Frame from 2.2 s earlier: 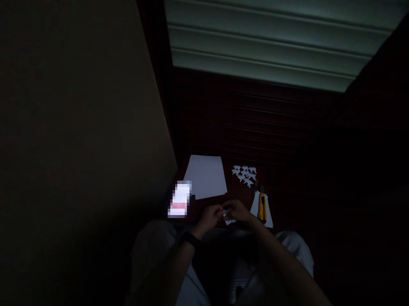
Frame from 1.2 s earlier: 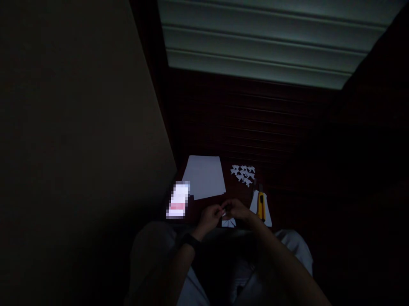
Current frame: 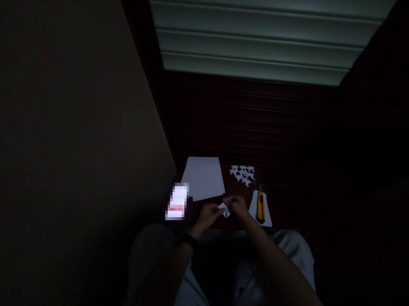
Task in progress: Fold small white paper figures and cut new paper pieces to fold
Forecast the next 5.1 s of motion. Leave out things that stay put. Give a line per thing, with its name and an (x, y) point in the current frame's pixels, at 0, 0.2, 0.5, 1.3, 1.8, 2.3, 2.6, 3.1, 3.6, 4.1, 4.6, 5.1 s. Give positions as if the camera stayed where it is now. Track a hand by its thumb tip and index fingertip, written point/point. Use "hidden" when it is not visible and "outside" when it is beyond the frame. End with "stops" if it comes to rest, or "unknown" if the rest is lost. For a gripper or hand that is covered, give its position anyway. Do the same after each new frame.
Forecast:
left hand: (224, 209)/(222, 214) (225, 212)/(224, 212) (225, 214)/(223, 208) (223, 210)/(220, 205) (219, 205)/(219, 201) (218, 204)/(220, 204) (219, 205)/(221, 205) (219, 205)/(221, 204) (219, 205)/(220, 204) (220, 211)/(222, 205) (221, 213)/(221, 210) (221, 215)/(222, 211)
right hand: (224, 199)/(226, 202) (225, 197)/(226, 200) (224, 202)/(224, 202) (228, 204)/(226, 201) (228, 205)/(227, 202) (228, 207)/(226, 203) (227, 209)/(226, 204) (226, 212)/(226, 204) (225, 210)/(223, 205) (227, 211)/(225, 206) (227, 214)/(225, 209) (227, 216)/(225, 211)

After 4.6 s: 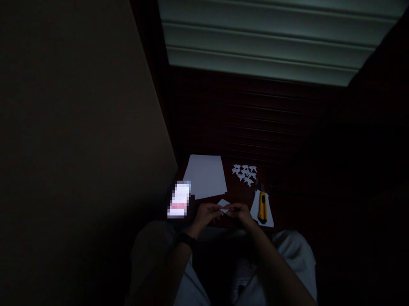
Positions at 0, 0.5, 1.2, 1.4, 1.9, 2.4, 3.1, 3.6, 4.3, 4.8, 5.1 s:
left hand: (222, 212)/(223, 209) (223, 214)/(223, 210) (222, 215)/(222, 213) (222, 215)/(222, 213) (223, 214)/(223, 212) (223, 211)/(222, 210) (221, 210)/(219, 207) (222, 209)/(218, 208) (223, 210)/(214, 209) (225, 213)/(216, 205) (224, 211)/(217, 200)
right hand: (229, 213)/(226, 208) (229, 215)/(227, 210) (229, 215)/(226, 210) (229, 215)/(226, 210) (229, 214)/(227, 212) (228, 213)/(227, 211) (226, 211)/(231, 209) stops

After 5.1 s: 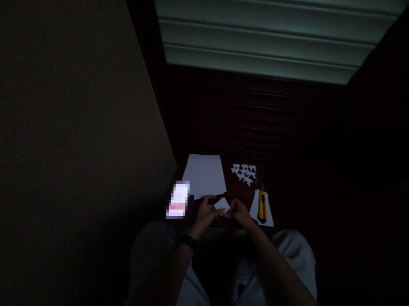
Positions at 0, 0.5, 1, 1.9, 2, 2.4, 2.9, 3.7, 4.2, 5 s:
left hand: (223, 210)/(217, 199) (223, 210)/(216, 202) (224, 211)/(220, 202) (222, 206)/(221, 206) (223, 206)/(221, 205) (222, 208)/(220, 207) (221, 208)/(221, 209) (222, 210)/(221, 213) stops
right hand: (227, 214)/(233, 208) (227, 213)/(233, 207) (227, 217)/(232, 209) (224, 217)/(227, 203) (224, 215)/(227, 202) (225, 211)/(229, 199) (224, 210)/(227, 197) (223, 216)/(223, 201) (225, 214)/(226, 201) (225, 215)/(227, 203)

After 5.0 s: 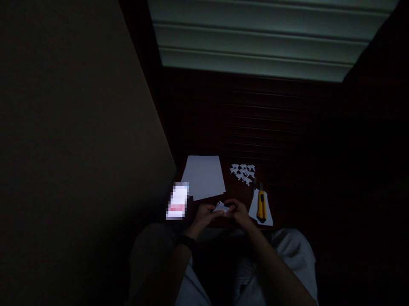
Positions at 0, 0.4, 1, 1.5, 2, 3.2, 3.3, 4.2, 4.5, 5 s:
left hand: (222, 212)/(219, 216) (222, 210)/(221, 212) (221, 207)/(219, 214) (221, 206)/(218, 214) (222, 207)/(220, 213) (221, 209)/(221, 211) (222, 212)/(222, 210) (219, 206)/(219, 204) stops

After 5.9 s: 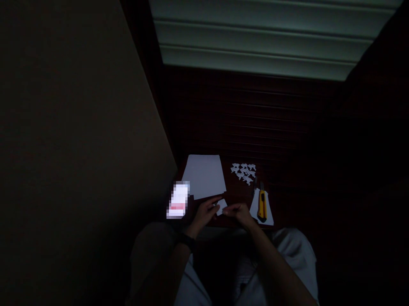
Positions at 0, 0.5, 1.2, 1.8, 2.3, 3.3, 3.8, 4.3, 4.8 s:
left hand: (220, 206)/(221, 198) (220, 207)/(221, 202) (220, 208)/(221, 203) (221, 209)/(223, 208) (221, 206)/(222, 207) (218, 202)/(214, 193) (222, 205)/(221, 196) (223, 209)/(223, 208) (223, 212)/(221, 211)

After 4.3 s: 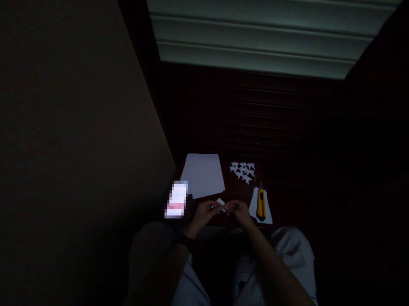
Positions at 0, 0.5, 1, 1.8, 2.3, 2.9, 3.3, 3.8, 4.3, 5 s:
left hand: (222, 208)/(221, 207) (222, 212)/(220, 211) (222, 213)/(220, 204) (221, 210)/(218, 199) (221, 210)/(219, 202) (221, 209)/(217, 196) (220, 209)/(219, 197) (221, 210)/(218, 197) (220, 208)/(217, 196) (221, 209)/(219, 198)

